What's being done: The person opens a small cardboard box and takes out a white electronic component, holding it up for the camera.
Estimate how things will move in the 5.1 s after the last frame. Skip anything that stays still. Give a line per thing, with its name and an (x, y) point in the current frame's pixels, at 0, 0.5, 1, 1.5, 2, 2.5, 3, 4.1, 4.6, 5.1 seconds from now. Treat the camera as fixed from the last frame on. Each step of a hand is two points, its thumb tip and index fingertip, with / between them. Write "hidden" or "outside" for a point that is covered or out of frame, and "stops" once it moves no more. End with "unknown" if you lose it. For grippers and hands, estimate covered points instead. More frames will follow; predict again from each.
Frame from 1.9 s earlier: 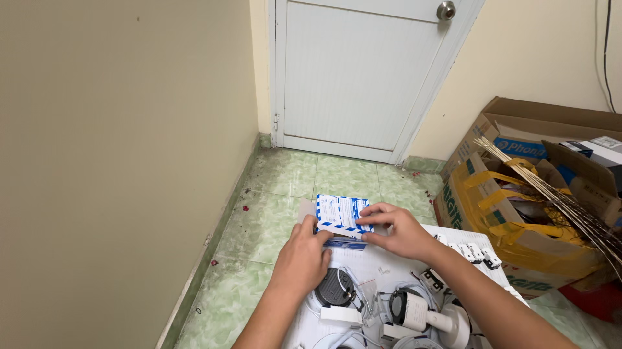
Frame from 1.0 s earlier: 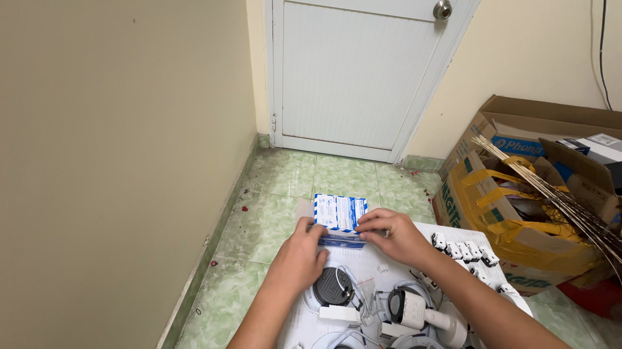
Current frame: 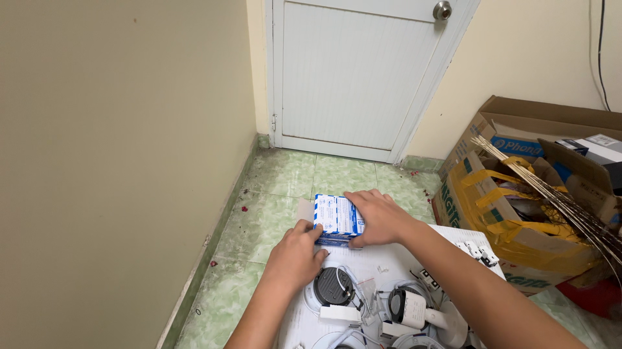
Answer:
blue and white cardboard box: (338, 216) (337, 217) (337, 218) (350, 197) (409, 207) (337, 238) (339, 249) stops
blue and white cardboard box: (334, 243) (334, 243) (331, 242) (338, 232) (321, 213) (323, 203) (345, 220) (334, 220) (332, 221) (340, 218)
left hand: (324, 252)/(321, 231) (317, 243)/(311, 228) (323, 240)/(314, 228) (312, 224)/(294, 222) (288, 215)/(288, 217) (288, 207)/(289, 215) (315, 219)/(312, 220) (307, 220)/(305, 215) (308, 223)/(307, 206) (310, 228)/(310, 207)
right hand: (350, 248)/(345, 193) (348, 250)/(347, 189) (348, 250)/(348, 199) (351, 229)/(362, 184) (412, 240)/(422, 200) (343, 254)/(343, 209) (395, 238)/(380, 216) (354, 230)/(346, 210) (343, 235)/(340, 205) (360, 192)/(369, 183)

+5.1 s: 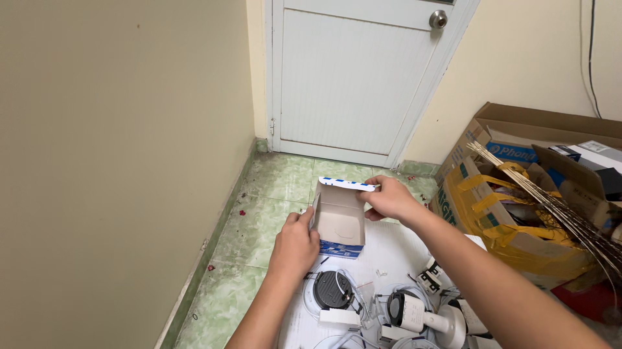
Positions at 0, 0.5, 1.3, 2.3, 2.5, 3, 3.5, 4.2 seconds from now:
white and black switch module: (437, 243) (437, 243) (437, 243) (442, 243) (443, 241) (477, 276) (467, 271) (466, 275)
left hand: (310, 231)/(310, 211) (322, 238)/(306, 211) (307, 250)/(304, 228) (355, 270)/(339, 279) (370, 274)/(354, 279) (472, 297)/(477, 252) (469, 290)/(462, 250) (468, 293)/(460, 253)
right hand: (360, 196)/(368, 187) (364, 211)/(376, 200) (366, 253)/(354, 230) (443, 252)/(431, 233) (439, 247)/(431, 231) (465, 253)/(437, 270) (466, 289)/(454, 267) (460, 294)/(450, 265)

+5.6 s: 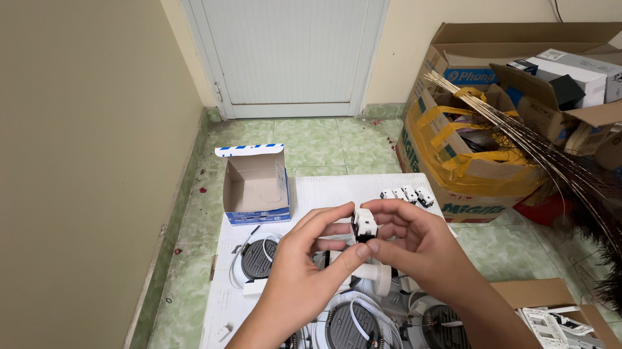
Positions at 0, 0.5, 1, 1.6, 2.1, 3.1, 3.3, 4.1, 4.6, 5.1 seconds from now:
left hand: (368, 249)/(358, 208) (366, 251)/(357, 208) (369, 253)/(363, 210) (365, 245)/(358, 205) (367, 245)/(363, 212) (362, 251)/(359, 207) (365, 251)/(361, 208) (351, 239)/(347, 209) (351, 239)/(349, 209) (366, 246)/(350, 206)
right hand: (369, 247)/(363, 211) (365, 254)/(361, 207) (371, 239)/(362, 219) (366, 250)/(364, 214) (372, 238)/(357, 224) (363, 253)/(361, 206) (363, 252)/(362, 209) (358, 256)/(362, 207) (360, 253)/(360, 209) (365, 250)/(359, 209)

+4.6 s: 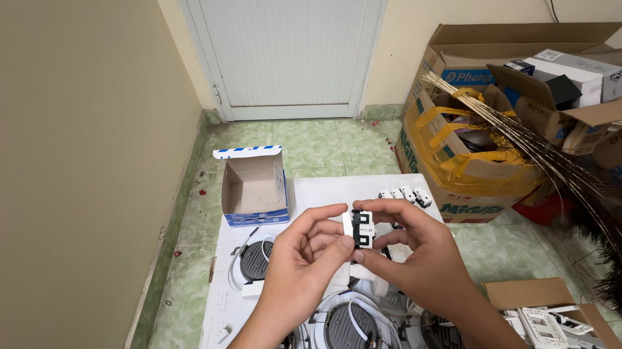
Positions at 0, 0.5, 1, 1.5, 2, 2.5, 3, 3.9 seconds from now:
left hand: (348, 241)/(346, 211) (363, 247)/(347, 208) (357, 247)/(349, 210) (360, 247)/(347, 214) (347, 243)/(345, 213) (348, 242)/(345, 219) (344, 242)/(349, 229) (353, 251)/(350, 232)

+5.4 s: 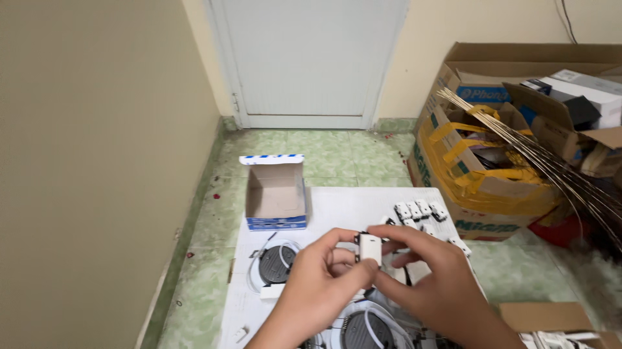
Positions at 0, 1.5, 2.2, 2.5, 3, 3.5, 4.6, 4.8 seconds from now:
blue and white cardboard box: (275, 194) (278, 182) (275, 194) stops
white and black switch module: (369, 248) (257, 195) stops
white and black switch module: hidden (385, 225) (385, 225) (385, 225) (384, 224) (372, 245) (389, 235) (384, 235)
left hand: (373, 262)/(364, 247) (253, 219)/(250, 196) (242, 221)/(226, 205) (252, 209)/(232, 227) (300, 230)/(282, 247) (379, 269)/(367, 224) (393, 257)/(383, 213) (387, 255)/(386, 218)
right hand: (377, 271)/(369, 233) (258, 203)/(260, 191) (317, 183)/(320, 178) (401, 227)/(377, 218) (397, 227)/(379, 218) (388, 264)/(375, 233) (388, 260)/(389, 219) (387, 261)/(389, 224)

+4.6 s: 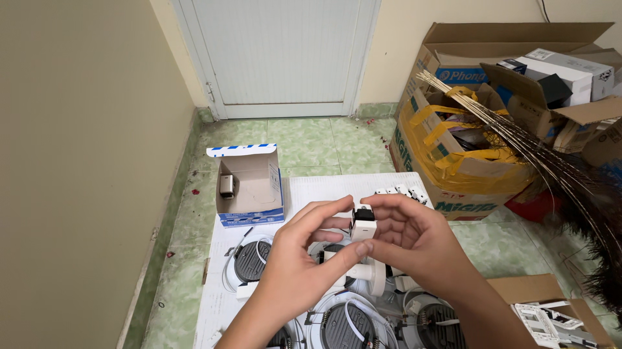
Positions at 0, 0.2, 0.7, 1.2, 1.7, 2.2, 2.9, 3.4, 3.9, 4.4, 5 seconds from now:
left hand: (367, 247)/(356, 200) (361, 244)/(359, 206) (360, 246)/(364, 210) (367, 247)/(358, 204) (364, 246)/(357, 204) (366, 246)/(357, 200) (364, 246)/(361, 209) (364, 247)/(352, 201) (364, 248)/(356, 205) (364, 251)/(361, 209) (358, 244)/(352, 210)
right hand: (365, 249)/(364, 206) (363, 249)/(365, 211) (368, 233)/(354, 224) (363, 248)/(360, 208) (371, 237)/(361, 212) (368, 242)/(365, 210) (373, 235)/(360, 221) (371, 242)/(364, 211) (362, 251)/(359, 206) (362, 253)/(363, 208) (357, 249)/(358, 208)

